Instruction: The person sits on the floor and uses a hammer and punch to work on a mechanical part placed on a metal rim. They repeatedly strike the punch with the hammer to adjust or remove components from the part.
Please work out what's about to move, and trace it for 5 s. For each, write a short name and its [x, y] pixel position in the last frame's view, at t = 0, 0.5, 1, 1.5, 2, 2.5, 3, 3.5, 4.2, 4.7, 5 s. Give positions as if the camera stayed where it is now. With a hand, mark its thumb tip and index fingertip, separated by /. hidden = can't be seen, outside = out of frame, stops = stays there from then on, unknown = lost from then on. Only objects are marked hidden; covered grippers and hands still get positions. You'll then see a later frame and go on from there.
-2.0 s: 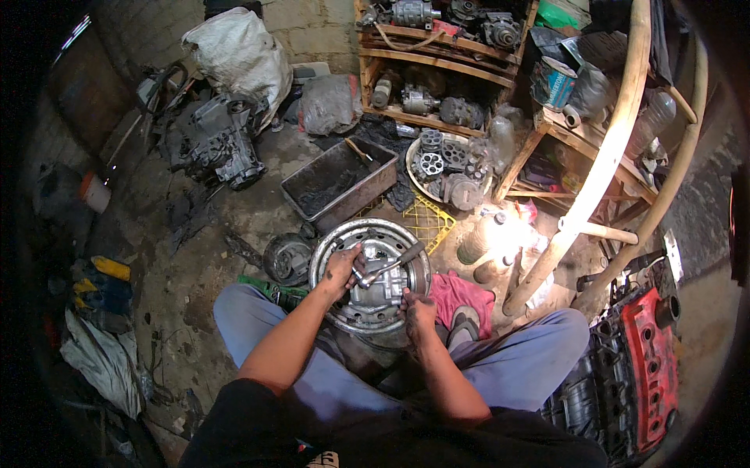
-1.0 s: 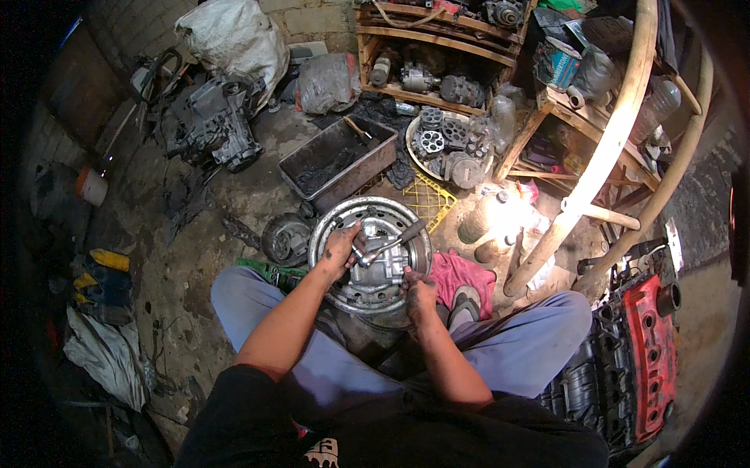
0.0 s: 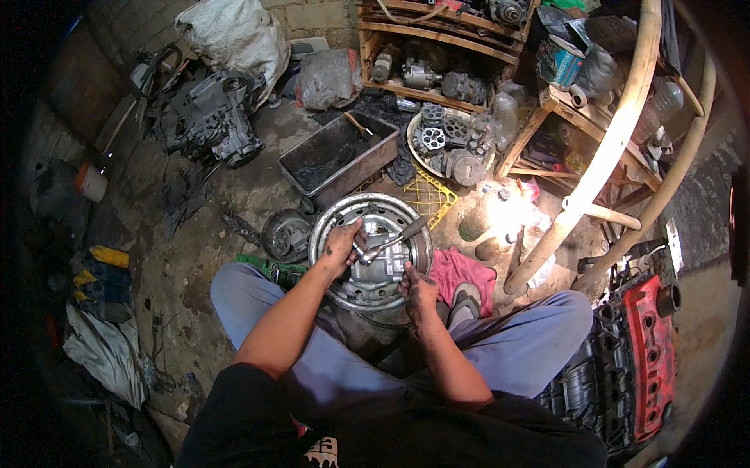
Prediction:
ratchet wrench with long socket and black grip: [391, 241] [392, 241] [392, 241] [394, 241] [392, 241] [392, 241] [391, 242] [382, 238] [237, 255] [278, 254] [272, 254]
left hand: [359, 219]/[363, 238] [360, 219]/[365, 238] [359, 220]/[364, 238] [360, 219]/[365, 237] [359, 220]/[364, 237] [359, 219]/[365, 238] [358, 219]/[363, 238] [343, 206]/[354, 223] [203, 247]/[221, 248] [220, 242]/[234, 246] [235, 227]/[245, 230]
right hand: [408, 266]/[405, 272] [408, 265]/[405, 271] [409, 266]/[406, 270] [411, 265]/[407, 271] [410, 265]/[407, 272] [410, 265]/[407, 271] [411, 266]/[407, 267] [422, 260]/[422, 257] [307, 240]/[311, 237] [322, 237]/[322, 231] [284, 260]/[281, 234]

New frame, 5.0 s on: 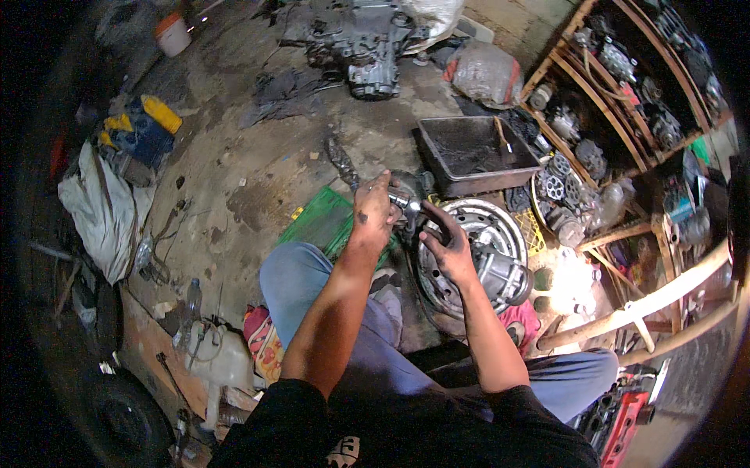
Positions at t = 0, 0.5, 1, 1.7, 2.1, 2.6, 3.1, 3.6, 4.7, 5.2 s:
ratchet wrench with long socket and black grip: [411, 222] [550, 274] [532, 329] [520, 311] [521, 315] [512, 302] [512, 303] [515, 301] [520, 305] [533, 309]
silver compressor with pulley: [499, 277] [499, 277] [496, 277] [497, 268] [499, 269] [484, 268] [482, 269] [483, 265] [488, 275] [484, 260]
left hand: [384, 172]/[394, 181] [548, 223]/[543, 233] [483, 309]/[510, 265] [496, 293]/[507, 254] [494, 294]/[511, 249] [484, 246]/[454, 230] [477, 239]/[456, 235] [475, 229]/[464, 238] [495, 243]/[484, 239] [494, 226]/[483, 220]
right hand: [423, 235]/[428, 206] [551, 263]/[556, 244] [536, 309]/[540, 301] [525, 295]/[521, 293] [529, 286]/[524, 294] [522, 270]/[513, 273] [526, 273]/[508, 285] [529, 267]/[512, 274] [527, 275]/[523, 283] [538, 284]/[538, 282]

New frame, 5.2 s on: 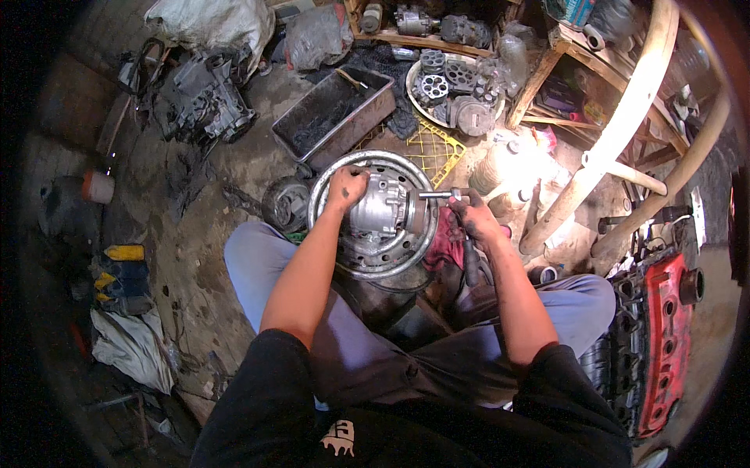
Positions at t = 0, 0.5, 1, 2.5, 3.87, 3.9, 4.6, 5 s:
ratchet wrench with long socket and black grip: [465, 227] [456, 224] [430, 226] [477, 181] [452, 202] [452, 200] [465, 200] [467, 182]
left hand: [367, 172]/[360, 173] [377, 168]/[364, 169] [353, 175]/[358, 172] [362, 178]/[363, 174] [353, 182]/[349, 177] [353, 182]/[349, 178] [362, 185]/[360, 176] [369, 185]/[364, 179]
right hand: [450, 199]/[456, 195] [437, 193]/[439, 201] [415, 192]/[420, 195] [459, 170]/[471, 160] [457, 195]/[446, 212] [460, 191]/[447, 209] [455, 200]/[454, 213] [452, 187]/[457, 195]

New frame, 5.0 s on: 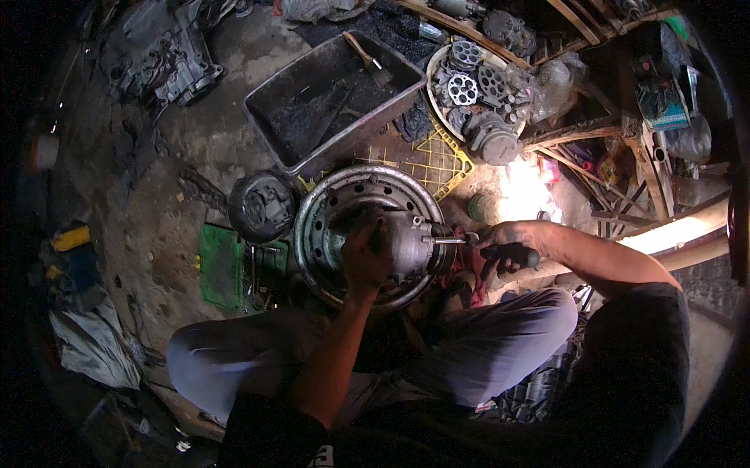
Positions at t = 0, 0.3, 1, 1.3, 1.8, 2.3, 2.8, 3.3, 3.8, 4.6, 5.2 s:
ratchet wrench with long socket and black grip: [493, 247] [495, 244] [496, 238] [486, 259] [457, 257] [451, 256] [449, 252] [469, 204] [463, 256] [456, 248] [451, 254]
left hand: [384, 225]/[376, 212] [383, 228]/[380, 211] [386, 231]/[381, 214] [381, 224]/[373, 207] [394, 218]/[393, 194] [433, 233]/[422, 217] [424, 226]/[417, 214] [421, 229]/[416, 220] [421, 229]/[422, 218] [409, 225]/[413, 217] [403, 220]/[413, 214]
right hand: [477, 247]/[479, 256] [484, 251]/[495, 256] [490, 231]/[498, 237] [477, 264]/[473, 262] [452, 262]/[462, 253] [454, 259]/[455, 252] [446, 254]/[455, 237] [471, 219]/[459, 207] [468, 267]/[461, 254] [462, 254]/[448, 242] [455, 255]/[446, 235]

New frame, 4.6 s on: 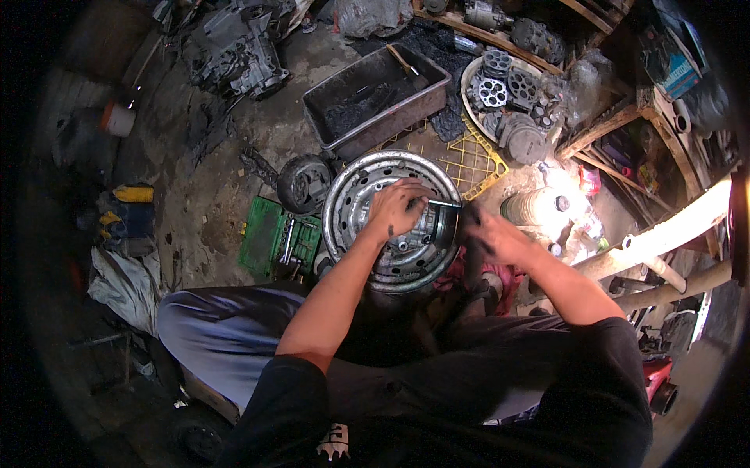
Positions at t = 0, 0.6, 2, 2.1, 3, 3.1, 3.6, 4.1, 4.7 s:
ratchet wrench with long socket and black grip: [471, 232] [465, 237] [477, 223] [480, 199] [473, 176] [482, 172] [478, 172] [480, 224] [473, 233]
left hand: [425, 201]/[430, 196] [418, 194]/[430, 192] [446, 208]/[446, 197] [443, 209]/[443, 198] [444, 206]/[439, 197] [444, 208]/[443, 197] [444, 205]/[441, 194] stops
right hand: [478, 240]/[463, 224] [469, 238]/[461, 215] [476, 236]/[471, 217] [469, 205]/[471, 195] [467, 170]/[469, 184] [472, 177]/[477, 178] [469, 175]/[473, 188] [473, 230]/[465, 213] [476, 232]/[462, 215]

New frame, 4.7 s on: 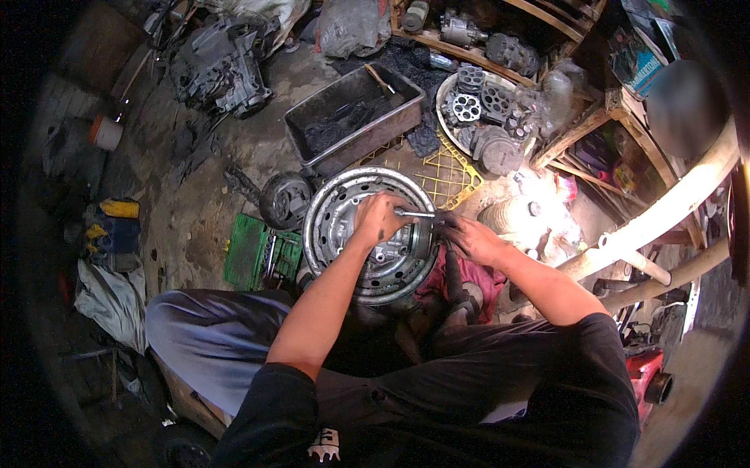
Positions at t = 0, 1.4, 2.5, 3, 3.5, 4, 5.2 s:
ratchet wrench with long socket and black grip: [449, 245] [447, 246] [451, 181] [455, 209] [446, 245] [457, 186] [445, 245]
left hand: [415, 220]/[412, 210] [416, 221]/[414, 212] [418, 220]/[414, 208] [415, 220]/[413, 209] [413, 220]/[410, 209] [415, 219]/[410, 210] [392, 194]/[398, 186]
right hand: [452, 243]/[437, 227] [448, 246]/[435, 232] [440, 192]/[446, 198] [438, 217]/[438, 203] [445, 242]/[438, 227] [444, 188]/[443, 201] [440, 240]/[424, 222]

